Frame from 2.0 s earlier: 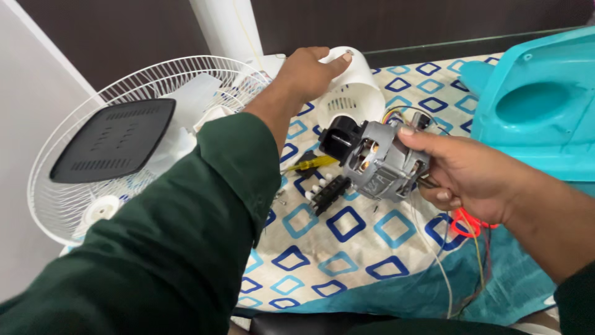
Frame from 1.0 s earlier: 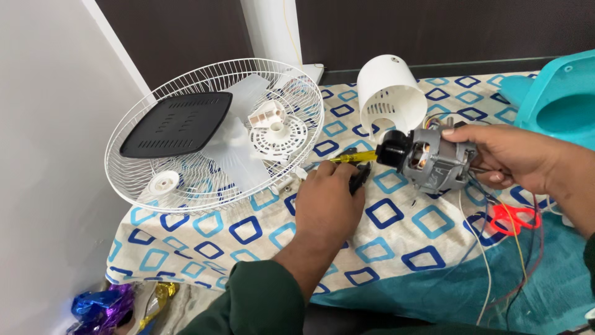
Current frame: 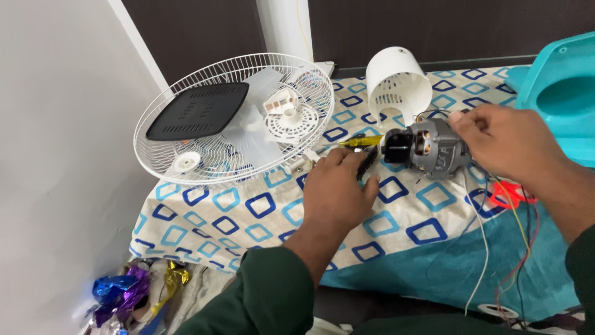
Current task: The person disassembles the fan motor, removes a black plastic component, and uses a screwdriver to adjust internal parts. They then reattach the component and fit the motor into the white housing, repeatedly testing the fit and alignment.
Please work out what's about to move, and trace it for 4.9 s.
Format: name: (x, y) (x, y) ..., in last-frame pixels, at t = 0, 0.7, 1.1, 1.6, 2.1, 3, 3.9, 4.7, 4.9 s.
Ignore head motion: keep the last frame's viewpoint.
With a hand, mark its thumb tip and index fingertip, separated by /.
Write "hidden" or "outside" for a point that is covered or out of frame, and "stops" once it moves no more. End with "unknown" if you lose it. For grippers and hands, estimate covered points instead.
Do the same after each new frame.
white plastic gear shaft: hidden hidden hidden hidden (370, 134) (448, 173) (424, 157) (416, 158) (417, 155)
left hand: (374, 178)/(362, 156) (319, 198)/(307, 180) (317, 194)/(303, 173) (320, 196)/(303, 173) (317, 195)/(305, 174) (395, 168)/(375, 128) (399, 171)/(386, 135) (392, 167)/(389, 143) (395, 167)/(391, 144)
right hand: (454, 121)/(469, 127) (345, 170)/(350, 157) (348, 153)/(342, 149) (343, 154)/(342, 152) (371, 124)/(370, 121) (442, 181)/(431, 169) (423, 161)/(431, 152) (422, 170)/(423, 166) (416, 166)/(426, 161)

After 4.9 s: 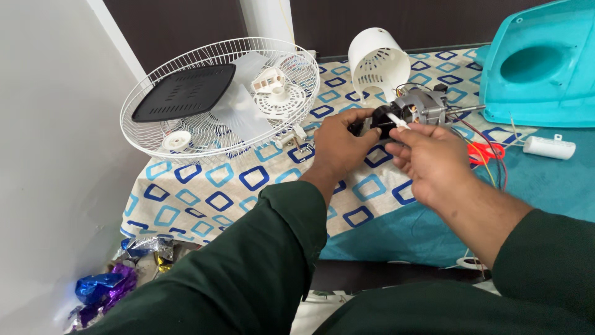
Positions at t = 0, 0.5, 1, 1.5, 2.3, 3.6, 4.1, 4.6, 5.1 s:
white plastic gear shaft: (398, 121) (394, 131) (388, 132) (388, 135) (393, 123) stops
right hand: (398, 131)/(406, 127) (406, 137)/(398, 142) (395, 140)/(386, 151) (396, 144)/(391, 153) (391, 130)/(401, 136) (392, 126)/(398, 144) (393, 126)/(397, 143) (395, 132)/(402, 134) (389, 157)/(402, 151)

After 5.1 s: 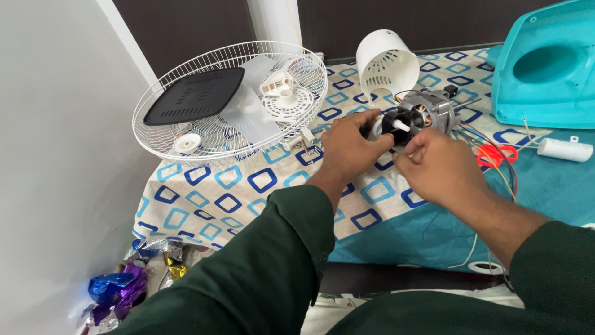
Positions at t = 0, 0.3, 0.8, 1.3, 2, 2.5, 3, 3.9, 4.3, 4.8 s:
black plastic gearbox cover: hidden hidden hidden hidden (361, 85) (389, 142) (414, 155) (397, 129) (394, 129) (391, 129)
left hand: (391, 142)/(378, 112) (391, 133)/(373, 86) (323, 145)/(321, 134) (352, 104)/(351, 96) (348, 86)/(355, 79) (366, 156)/(379, 147) (401, 163)/(403, 157) (398, 144)/(390, 153) (392, 141)/(366, 120) (388, 137)/(372, 121)
right hand: (396, 161)/(410, 155) (388, 179)/(398, 171) (382, 180)/(395, 172) (384, 180)/(398, 172) (386, 181)/(397, 176) (417, 154)/(405, 159) (425, 153)/(413, 147) (408, 138)/(415, 128) (405, 138)/(412, 122) (404, 148)/(402, 124)

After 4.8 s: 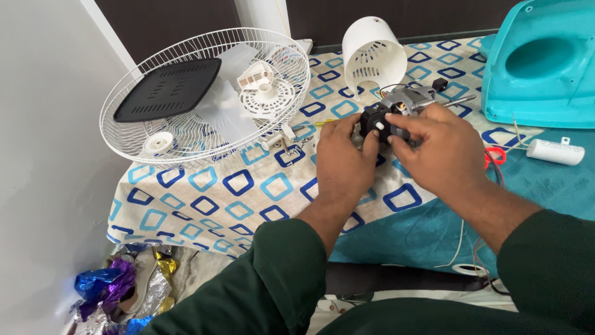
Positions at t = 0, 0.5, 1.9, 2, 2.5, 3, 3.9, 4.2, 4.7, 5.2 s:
small metal screw: hidden hidden hidden hidden hidden (368, 166) (334, 170) hidden hidden hidden
left hand: (374, 132)/(358, 115) (374, 133)/(362, 117) (287, 156)/(283, 147) (283, 162)/(279, 151) (293, 158)/(291, 157) (366, 166)/(365, 172) (288, 148)/(287, 146) (289, 153)/(286, 152) (288, 162)/(285, 155) (290, 160)/(285, 153)
right hand: (391, 144)/(389, 118) (384, 169)/(387, 127) (383, 176)/(404, 173) (383, 176)/(402, 171) (386, 177)/(402, 171) (376, 175)/(374, 164) (335, 180)/(343, 170) (312, 165)/(310, 143) (306, 177)/(303, 148) (313, 167)/(313, 151)

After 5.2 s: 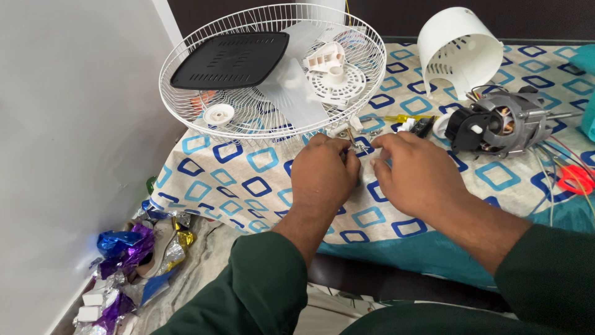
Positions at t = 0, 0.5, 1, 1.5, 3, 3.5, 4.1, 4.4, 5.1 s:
left hand: (352, 152)/(347, 145) (353, 153)/(348, 145) (354, 154)/(348, 149) (349, 153)/(345, 149) (452, 144)/(440, 111) (454, 141)/(443, 109) stops
right hand: (378, 164)/(378, 147) (366, 154)/(374, 151) (368, 156)/(374, 149) (383, 160)/(389, 158) (482, 130)/(481, 121) (476, 122)/(478, 119) (474, 121)/(481, 120) (478, 120)/(481, 117) (474, 131)/(488, 121)

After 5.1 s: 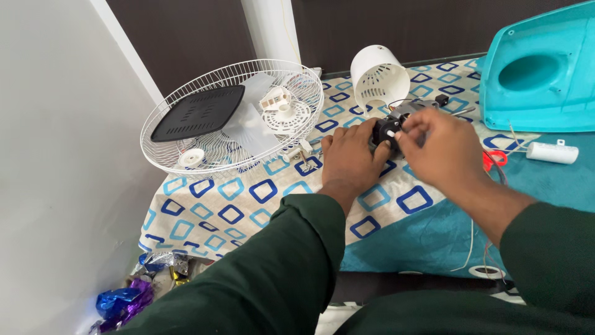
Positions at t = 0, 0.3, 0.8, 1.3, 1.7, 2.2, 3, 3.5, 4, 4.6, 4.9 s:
yellow-handled screwdriver: hidden hidden hidden hidden (357, 130) (379, 68) (441, 138) (441, 137) (436, 136) (429, 135) (424, 135)
left hand: (386, 147)/(375, 122) (385, 147)/(374, 121) (385, 149)/(373, 121) (346, 128)/(345, 113) (340, 130)/(340, 128) (355, 85)/(364, 74) (392, 148)/(363, 117) (387, 144)/(368, 121) stops
right hand: (398, 137)/(406, 128) (415, 162)/(420, 155) (463, 146)/(476, 138) (408, 181)/(408, 164) (405, 193)/(407, 177) (416, 179)/(411, 167) (442, 148)/(448, 135) (438, 149)/(446, 134) (436, 146)/(441, 129) (435, 147)/(444, 136) (426, 127)/(424, 138)

